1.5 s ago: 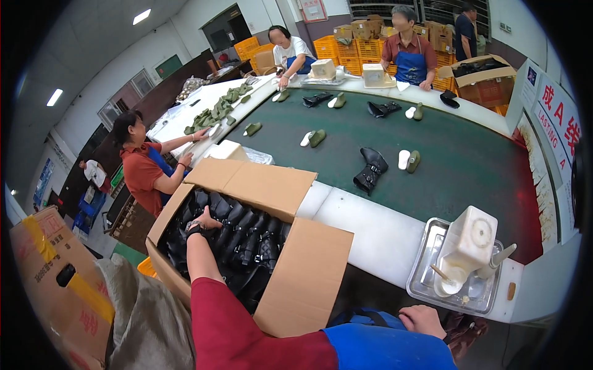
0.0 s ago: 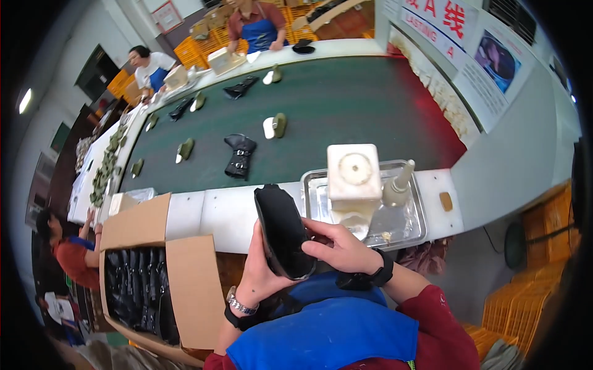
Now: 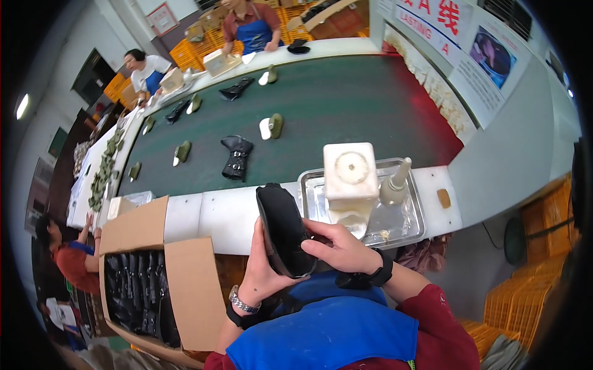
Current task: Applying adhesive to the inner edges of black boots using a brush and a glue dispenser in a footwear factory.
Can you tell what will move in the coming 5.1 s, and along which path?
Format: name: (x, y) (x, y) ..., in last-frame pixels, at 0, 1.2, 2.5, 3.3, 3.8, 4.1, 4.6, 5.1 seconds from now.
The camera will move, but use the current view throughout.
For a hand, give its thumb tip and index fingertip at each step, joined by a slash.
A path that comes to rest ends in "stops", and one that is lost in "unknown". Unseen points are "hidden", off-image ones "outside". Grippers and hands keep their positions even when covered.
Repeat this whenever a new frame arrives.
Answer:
black buckled boot upper: (284, 229) (271, 231) (259, 236) (312, 251) (307, 249) (308, 246) (319, 244) (319, 230)
wooden-handled glue brush: (331, 228) (331, 228) (364, 218) (380, 204) (359, 224) (364, 219) (381, 200) (380, 185)
left hand: (307, 272)/(270, 217) (254, 265)/(264, 224) (251, 269)/(257, 230) (289, 268)/(311, 236) (283, 268)/(305, 234) (286, 270)/(305, 234) (300, 276)/(310, 236) (309, 253)/(309, 217)
right hand: (302, 245)/(292, 218) (354, 232)/(348, 235) (375, 216)/(376, 224) (375, 203)/(368, 198) (348, 232)/(348, 225) (359, 226)/(357, 220) (368, 209)/(367, 207) (368, 192)/(369, 191)

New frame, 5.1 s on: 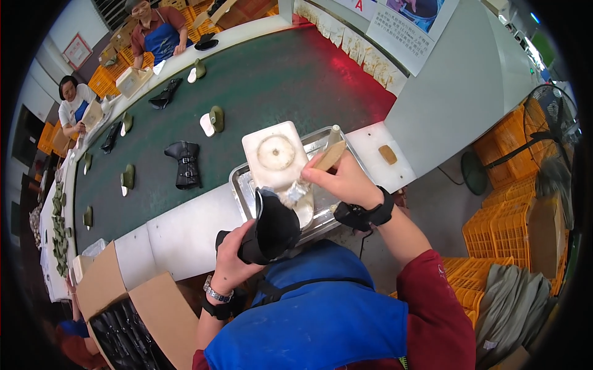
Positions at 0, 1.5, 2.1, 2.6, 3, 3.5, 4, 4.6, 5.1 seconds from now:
black buckled boot upper: (267, 231) (238, 216) (234, 204) (205, 210) (203, 206) (245, 214) (249, 215) (239, 210) (240, 212)
wooden-handled glue brush: (315, 169) (303, 191) (301, 190) (312, 204) (315, 206) (330, 186) (311, 195) (312, 195) (311, 182)
left hand: (266, 258)/(252, 221) (247, 239)/(232, 210) (246, 226)/(224, 198) (213, 220)/(195, 201) (216, 225)/(202, 201) (254, 238)/(232, 202) (259, 243)/(237, 206) (251, 234)/(226, 200) (253, 236)/(228, 204)
right hand: (305, 179)/(305, 177) (291, 191)/(292, 192) (293, 189)/(291, 190) (306, 201)/(311, 206) (309, 209)/(316, 211) (328, 183)/(323, 187) (297, 195)/(297, 193) (300, 195)/(299, 197) (306, 178)/(302, 182)

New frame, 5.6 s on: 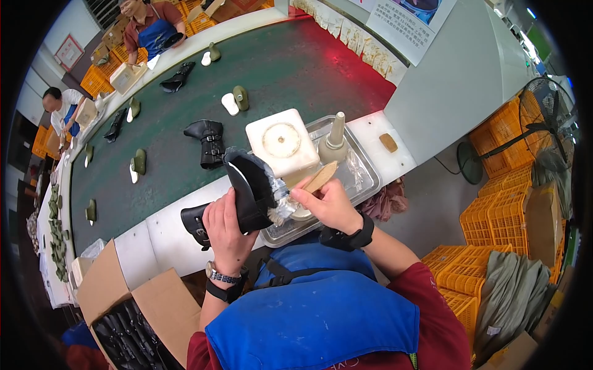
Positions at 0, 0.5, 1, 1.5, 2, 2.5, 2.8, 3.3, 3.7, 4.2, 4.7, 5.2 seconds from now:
black buckled boot upper: (243, 196) (239, 197) (250, 230) (255, 239) (260, 239) (250, 240) (249, 239) (237, 230) (175, 220) (132, 248) (130, 255) (139, 246)
wooden-handled glue brush: (306, 191) (300, 191) (258, 164) (255, 203) (263, 199) (300, 188) (310, 192) (310, 186) (287, 221) (273, 219) stops
left hand: (255, 219)/(231, 189) (250, 218)/(233, 184) (221, 255)/(250, 215) (227, 258)/(261, 226) (229, 259)/(261, 227) (223, 266)/(255, 227) (225, 275)/(244, 224) (224, 270)/(226, 216) (143, 227)/(176, 200) (117, 265)/(126, 229) (123, 268)/(134, 234) (122, 260)/(142, 233)
right hand: (296, 190)/(294, 193) (292, 192)/(290, 192) (260, 169)/(254, 168) (259, 208)/(257, 203) (261, 210)/(260, 204) (296, 188)/(295, 185) (300, 192)/(299, 190) (304, 181)/(304, 182) (290, 213)/(302, 213) (307, 184)/(315, 188) (253, 213)/(261, 219) (243, 219)/(257, 225)

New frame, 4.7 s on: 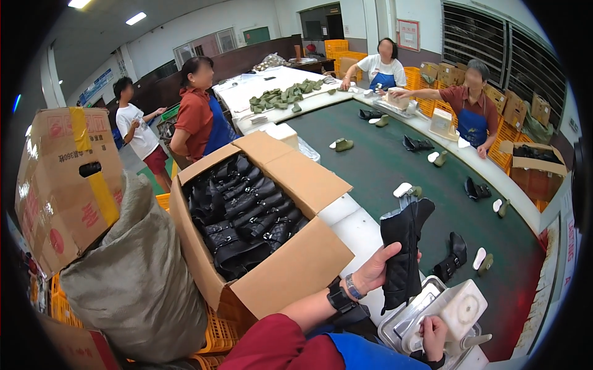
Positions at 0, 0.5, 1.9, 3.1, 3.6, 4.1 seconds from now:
black buckled boot upper: (404, 245) (414, 250) (423, 260) (436, 262) (422, 265) (429, 272)
wooden-handled glue brush: (417, 327) (417, 327) (417, 327) (417, 327) (417, 327) (433, 335)
left hand: (396, 242)/(416, 243) (396, 236)/(415, 247) (409, 259)/(417, 264) (407, 283)/(421, 250) (400, 295)/(412, 274) (406, 301)/(420, 271)
right hand: (427, 319)/(422, 326) (430, 317)/(425, 327) (440, 314)/(434, 306) (430, 316)/(423, 325) (442, 348)/(440, 346) (431, 346)/(430, 341)

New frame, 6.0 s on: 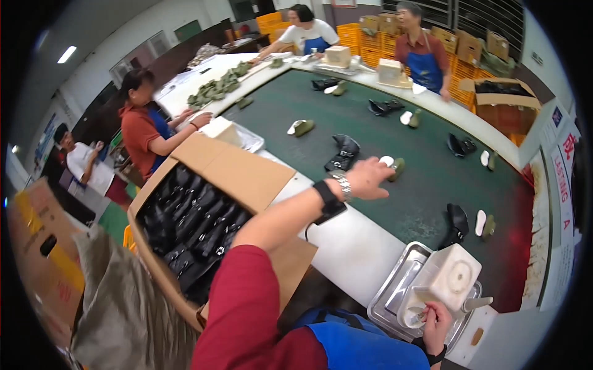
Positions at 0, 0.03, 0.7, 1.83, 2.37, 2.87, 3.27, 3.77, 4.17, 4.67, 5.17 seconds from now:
black buckled boot upper: hidden hidden hidden (208, 218) (204, 207) (469, 207) (438, 281) (439, 289) (433, 282) (443, 273) (402, 241)
wooden-handled glue brush: (422, 313) (420, 312) (421, 317) hidden hidden hidden hidden hidden hidden hidden (424, 300)
left hand: (382, 194)/(390, 171) (371, 191)/(379, 167) (386, 112)/(387, 106) (211, 193)/(202, 185) (209, 219)/(195, 212) (431, 256)/(426, 226) (412, 310)/(432, 273) (415, 323)/(446, 269) (413, 307)/(440, 267) (415, 296)/(439, 264) (388, 261)/(405, 240)
right hand: (431, 308)/(425, 305) (431, 307)/(424, 304) (429, 320)/(427, 313) (369, 306)/(364, 294) (396, 307)/(391, 300) (446, 297)/(442, 286) (449, 307)/(444, 300) (447, 313)/(441, 302) (419, 309)/(435, 299) (419, 292)/(434, 275) (427, 318)/(435, 313)

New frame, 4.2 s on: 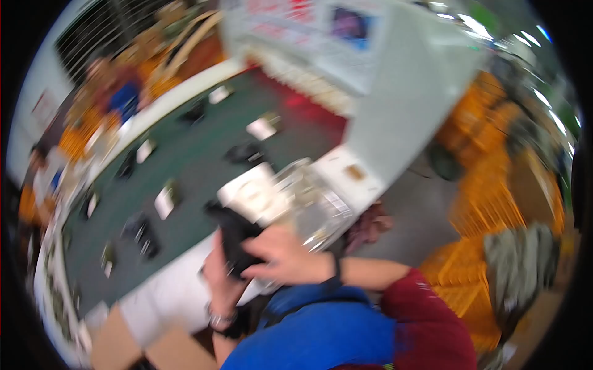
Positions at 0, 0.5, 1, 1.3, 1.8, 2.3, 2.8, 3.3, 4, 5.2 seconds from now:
black buckled boot upper: (235, 239) (228, 227) (188, 254) (185, 262) (228, 288) (248, 289) (252, 291) (254, 272) (253, 267) (231, 261)
wooden-handled glue brush: hidden hidden (274, 235) (272, 237) (293, 233) (280, 214) (266, 247) (265, 231) (273, 216) (271, 239)
left hand: (257, 265)/(217, 232) (243, 261)/(217, 229) (195, 280)/(191, 248) (198, 292)/(190, 252) (221, 318)/(234, 283) (234, 318)/(250, 289) (238, 323)/(252, 288) (254, 308)/(245, 268) (256, 299)/(233, 257) (240, 283)/(215, 253)
right hand: (249, 268)/(247, 248) (231, 264)/(221, 242) (295, 236)/(295, 224) (274, 243)/(275, 230) (290, 235)/(292, 235) (284, 214)/(273, 214) (261, 255)/(256, 251) (261, 237)/(262, 235) (265, 220)/(267, 221) (265, 240)/(265, 238)

